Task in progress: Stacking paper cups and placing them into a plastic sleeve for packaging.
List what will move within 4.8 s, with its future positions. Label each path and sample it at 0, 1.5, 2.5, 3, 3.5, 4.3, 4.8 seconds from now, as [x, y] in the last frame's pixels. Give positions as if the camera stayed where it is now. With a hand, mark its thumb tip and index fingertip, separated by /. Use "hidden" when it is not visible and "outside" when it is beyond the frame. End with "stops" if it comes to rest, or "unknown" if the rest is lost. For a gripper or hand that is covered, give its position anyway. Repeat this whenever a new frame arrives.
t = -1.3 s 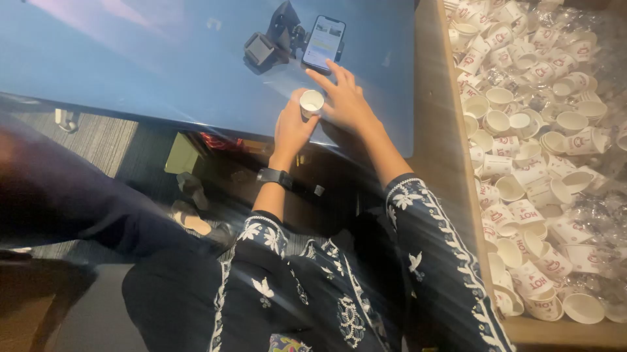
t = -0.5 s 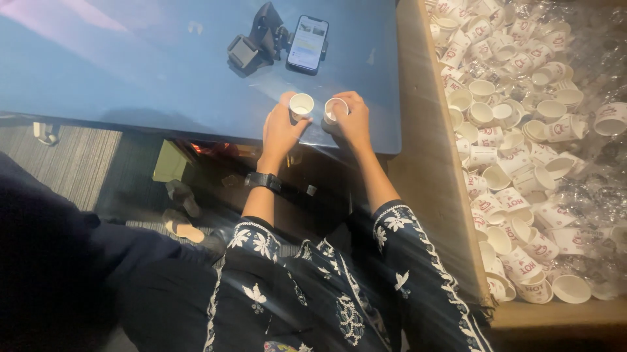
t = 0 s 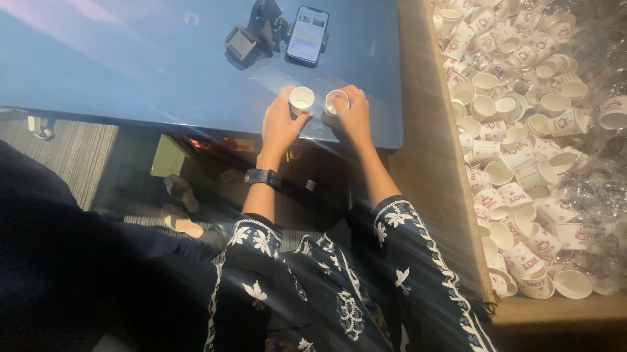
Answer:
white paper cup stack: [301, 100] [303, 102] [306, 105] [305, 103] [306, 105] [311, 106] [316, 110]
white paper cup with red print: [336, 104] [338, 107] [338, 111] [338, 107] [340, 108] [358, 102] [401, 110]
left hand: [311, 114]/[297, 90] [314, 114]/[300, 92] [316, 118]/[303, 95] [316, 117]/[301, 94] [316, 117]/[302, 96] [320, 118]/[308, 97] [329, 119]/[310, 107]
right hand: [338, 98]/[335, 96] [342, 102]/[337, 99] [344, 104]/[339, 99] [342, 101]/[338, 95] [344, 103]/[339, 98] [366, 98]/[353, 89] [400, 105]/[385, 104]

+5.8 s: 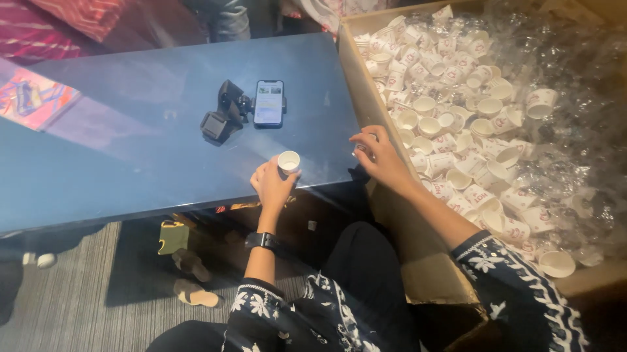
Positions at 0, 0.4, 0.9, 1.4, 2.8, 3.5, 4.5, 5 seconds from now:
white paper cup stack: [288, 163] [297, 159] [526, 122] [499, 130] [489, 131] [478, 133] [487, 134] [486, 132]
white paper cup with red print: [361, 150] [446, 129] [563, 111] [513, 121] hidden hidden hidden hidden
left hand: [301, 174]/[283, 157] [312, 162]/[300, 155] [537, 130]/[511, 110] [520, 147]/[492, 122] [505, 143]/[483, 118] [484, 143]/[461, 131] [502, 140]/[482, 128] [499, 137]/[474, 127]
right hand: [356, 151]/[352, 141] [435, 135]/[437, 113] [555, 110]/[562, 96] [510, 121]/[507, 112] [506, 129]/[497, 110] [507, 141]/[517, 118] [526, 117]/[519, 114] [512, 147]/[520, 130]

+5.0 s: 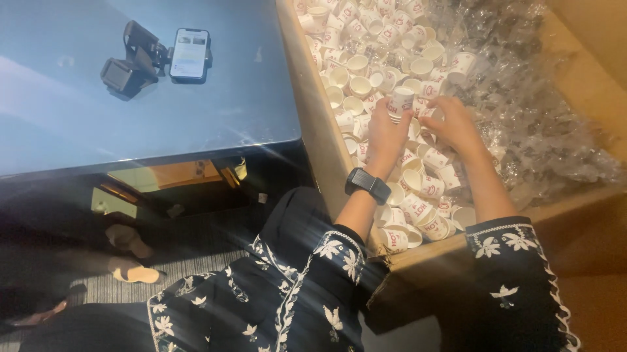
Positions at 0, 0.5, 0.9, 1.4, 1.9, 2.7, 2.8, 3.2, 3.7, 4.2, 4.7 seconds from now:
white paper cup with red print: [428, 112] [429, 111] [433, 108] [439, 97] [437, 97] hidden hidden hidden hidden hidden hidden
left hand: [410, 110]/[390, 97] [416, 118]/[393, 103] [417, 119]/[395, 104] [416, 118]/[395, 104] [416, 120]/[393, 105] [422, 121]/[395, 110] [425, 121]/[392, 108] [415, 118]/[392, 100] [403, 110]/[376, 99] [412, 112]/[385, 96] [415, 110]/[388, 98]
right hand: [421, 120]/[429, 104] [421, 119]/[427, 99] [422, 115]/[430, 100] [439, 90]/[437, 87] [431, 94]/[444, 88] [416, 100]/[424, 98] [415, 101]/[423, 99] [412, 105]/[420, 95] [411, 121]/[411, 117] [403, 144]/[400, 129] [413, 119]/[416, 100]

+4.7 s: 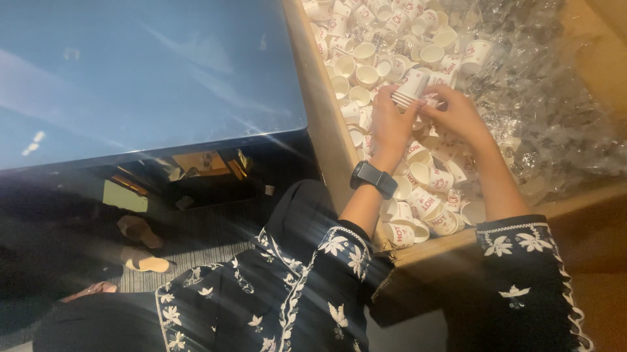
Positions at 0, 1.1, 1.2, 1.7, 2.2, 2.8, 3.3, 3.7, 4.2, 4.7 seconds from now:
white paper cup stack: [409, 89] [405, 89] [405, 89] [418, 98] [418, 93] [393, 87] [398, 92] [408, 96] [412, 101] [414, 98]
white paper cup with red print: [431, 102] [430, 100] [430, 100] [453, 82] hidden hidden hidden hidden hidden hidden
white paper cup with red print: hidden hidden hidden hidden hidden [415, 114] [419, 114] [440, 82] [455, 65] hidden
left hand: [424, 100]/[396, 88] [416, 99]/[392, 83] [415, 100]/[391, 85] [424, 109]/[404, 91] [423, 109]/[400, 92] [405, 93]/[379, 84] [410, 97]/[385, 86] [414, 106]/[394, 88] [412, 113]/[401, 91] [423, 111]/[403, 87]
right hand: [422, 110]/[426, 90] [419, 114]/[421, 105] [420, 107]/[429, 101] [460, 82]/[465, 87] [433, 84]/[441, 79] [421, 108]/[423, 92] [413, 123]/[415, 102] [452, 68]/[443, 66] [461, 61]/[463, 43] [422, 92]/[418, 78]

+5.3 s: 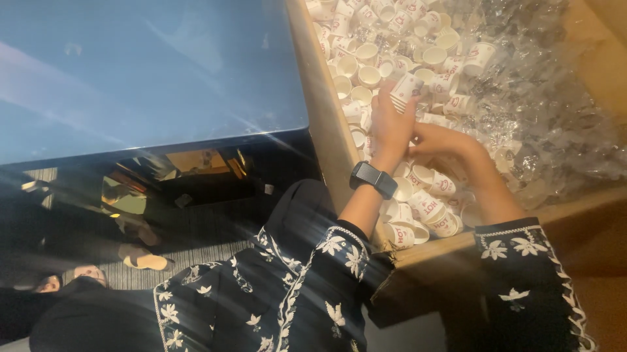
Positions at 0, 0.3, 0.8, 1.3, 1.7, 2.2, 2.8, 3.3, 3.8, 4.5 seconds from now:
white paper cup stack: [406, 92] [407, 95] [421, 110] [415, 102] [412, 103] [412, 103] [418, 108] [406, 93] [405, 96] [417, 98]
white paper cup with red print: hidden hidden hidden hidden hidden hidden hidden hidden [424, 136] [439, 88]
left hand: [417, 98]/[391, 81] [417, 100]/[393, 86] [433, 120]/[412, 103] [427, 107]/[401, 92] [426, 109]/[402, 96] [425, 110]/[400, 95] [434, 124]/[405, 99] [416, 92]/[398, 92] [413, 99]/[393, 86] [432, 106]/[415, 87]
right hand: [406, 151]/[394, 134] [426, 105]/[425, 94] [425, 90]/[422, 84] [431, 123]/[435, 109] [442, 156]/[442, 134] [440, 141]/[441, 127] [421, 105]/[423, 90] [419, 134]/[425, 127] [419, 150]/[417, 131] [443, 83]/[438, 78]

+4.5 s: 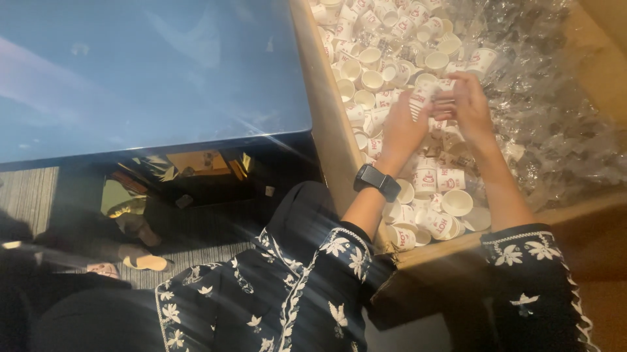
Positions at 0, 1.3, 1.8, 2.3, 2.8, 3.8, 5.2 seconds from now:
white paper cup stack: [421, 100] [410, 96] [410, 94] [431, 108] [412, 89] [413, 92] [431, 107]
left hand: [436, 108]/[420, 89] [418, 98]/[396, 91] [419, 98]/[396, 89] [442, 114]/[425, 96] [422, 95]/[401, 84] [420, 95]/[398, 89] [447, 115]/[424, 104]
right hand: [448, 85]/[442, 81] [420, 119]/[419, 106] [410, 122]/[416, 109] [455, 80]/[455, 73] [420, 116]/[420, 98] [422, 156]/[401, 143] [446, 90]/[443, 94]

